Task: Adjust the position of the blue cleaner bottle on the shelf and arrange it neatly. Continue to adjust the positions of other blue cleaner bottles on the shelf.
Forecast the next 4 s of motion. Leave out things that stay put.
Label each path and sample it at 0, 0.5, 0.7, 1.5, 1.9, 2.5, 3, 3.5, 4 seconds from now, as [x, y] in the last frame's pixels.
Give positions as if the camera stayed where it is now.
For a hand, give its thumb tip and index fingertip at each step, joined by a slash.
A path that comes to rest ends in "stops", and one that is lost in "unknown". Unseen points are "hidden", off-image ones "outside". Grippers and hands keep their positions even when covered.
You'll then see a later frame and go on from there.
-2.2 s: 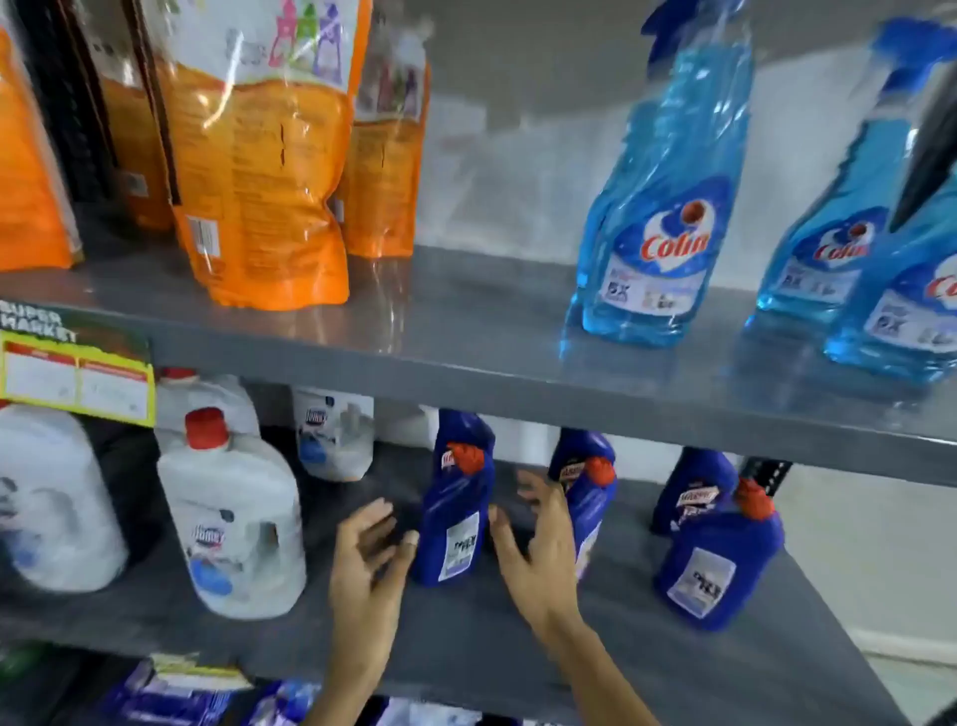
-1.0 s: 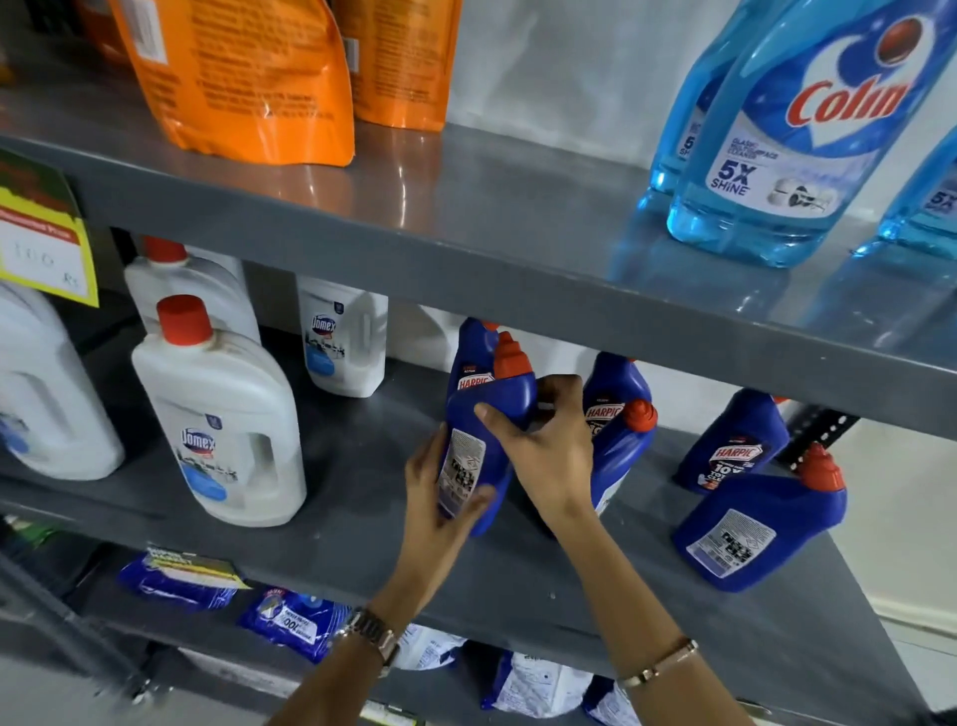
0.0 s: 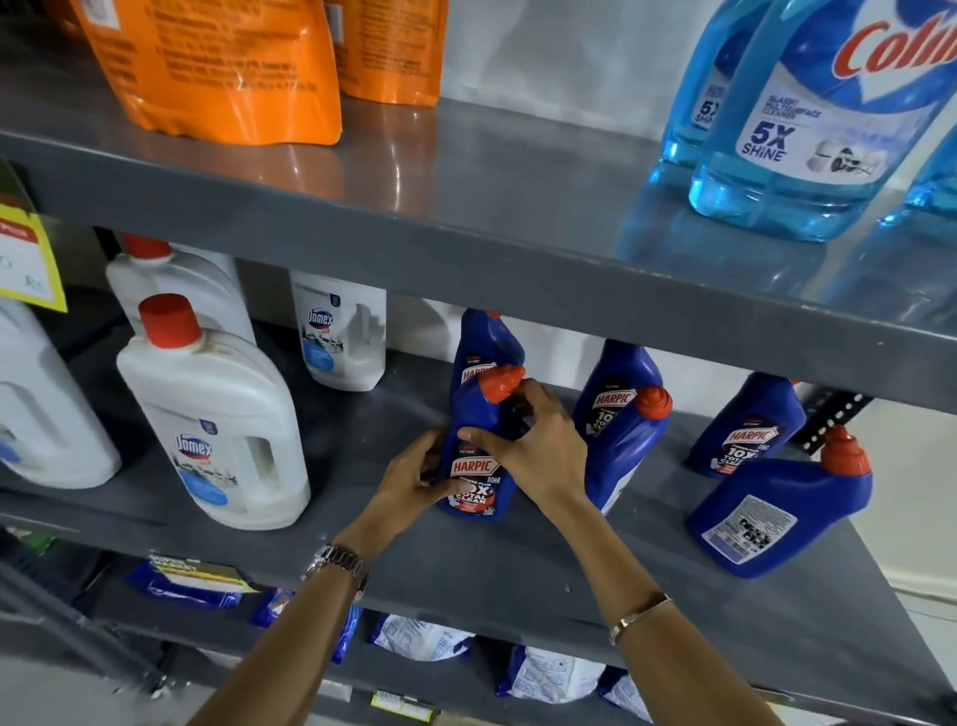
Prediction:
blue Harpic bottle with red cap: [622, 452] [622, 452] [621, 464] [683, 459] [683, 457] [651, 468] [636, 482] stops
blue Harpic bottle with red cap: [776, 507] [776, 507] [776, 507] [776, 507] [776, 507] [776, 507] [776, 507] [754, 503] [818, 495]
left hand: [470, 485]/[459, 437] [520, 529]/[512, 493] [613, 533]/[573, 465] [633, 489]/[611, 440] [681, 528]/[633, 439] [626, 507]/[612, 458] [622, 518]/[591, 464] [755, 541]/[718, 468] [824, 542]/[780, 471]
right hand: [460, 429]/[500, 395] [649, 442]/[694, 422] [640, 467]/[655, 408] [671, 435]/[722, 407] [680, 464]/[681, 417] [637, 459]/[660, 434] [686, 485]/[731, 437] [799, 514]/[817, 484] [884, 508]/[897, 471]

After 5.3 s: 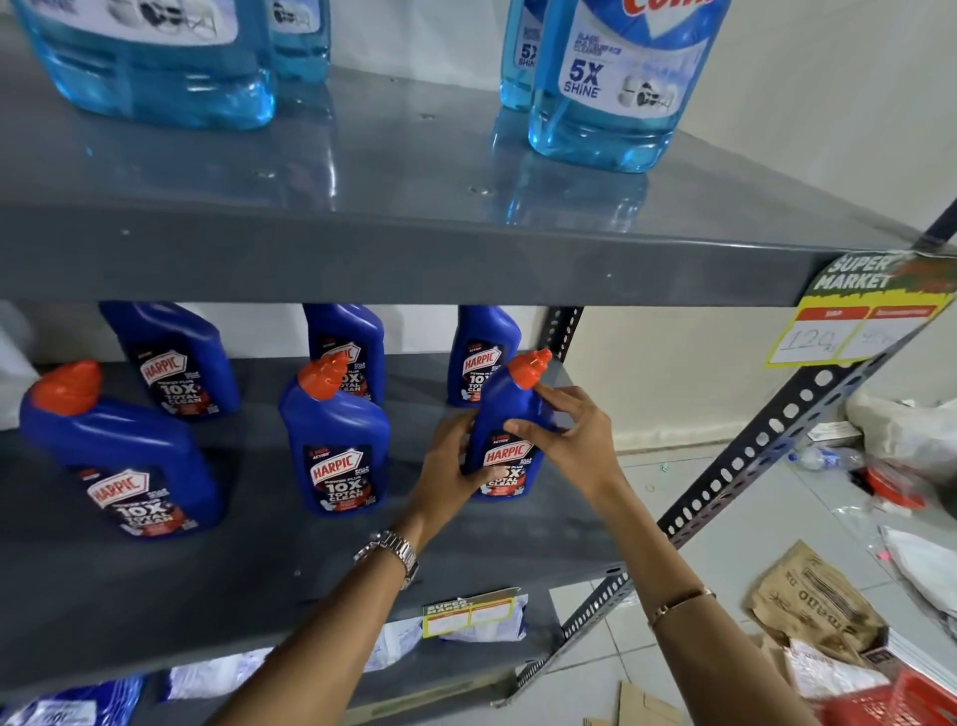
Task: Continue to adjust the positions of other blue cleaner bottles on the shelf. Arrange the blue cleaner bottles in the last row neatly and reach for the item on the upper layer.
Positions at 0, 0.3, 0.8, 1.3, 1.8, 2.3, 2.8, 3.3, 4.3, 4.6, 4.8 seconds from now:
blue Harpic bottle with red cap: [120, 457] [120, 457] [120, 457] [106, 492] [102, 524] stops
blue Harpic bottle with red cap: [335, 440] [335, 440] [335, 440] [335, 440] [335, 440] [335, 440] [339, 454] [338, 489] stops
blue Harpic bottle with red cap: [508, 430] [508, 434] [508, 434] [508, 434] [508, 434] [508, 434] [508, 434] [508, 434] [510, 430] [511, 462] [514, 486]
left hand: [502, 468]/[490, 416] [463, 527]/[441, 469] [119, 508]/[58, 464] [90, 538]/[66, 496] [78, 570]/[61, 522] [262, 588]/[238, 551] [311, 486]/[299, 453] [302, 527]/[286, 492] [486, 449]/[466, 428] [483, 485]/[468, 462] [487, 513]/[465, 482]
right hand: [506, 426]/[531, 385] [537, 458]/[566, 425] [163, 497]/[196, 439] [151, 514]/[178, 456] [144, 546]/[175, 487] [351, 493]/[405, 442] [352, 474]/[379, 426] [348, 519]/[376, 465] [536, 457]/[550, 427] [540, 491]/[547, 461] [544, 519]/[549, 484]

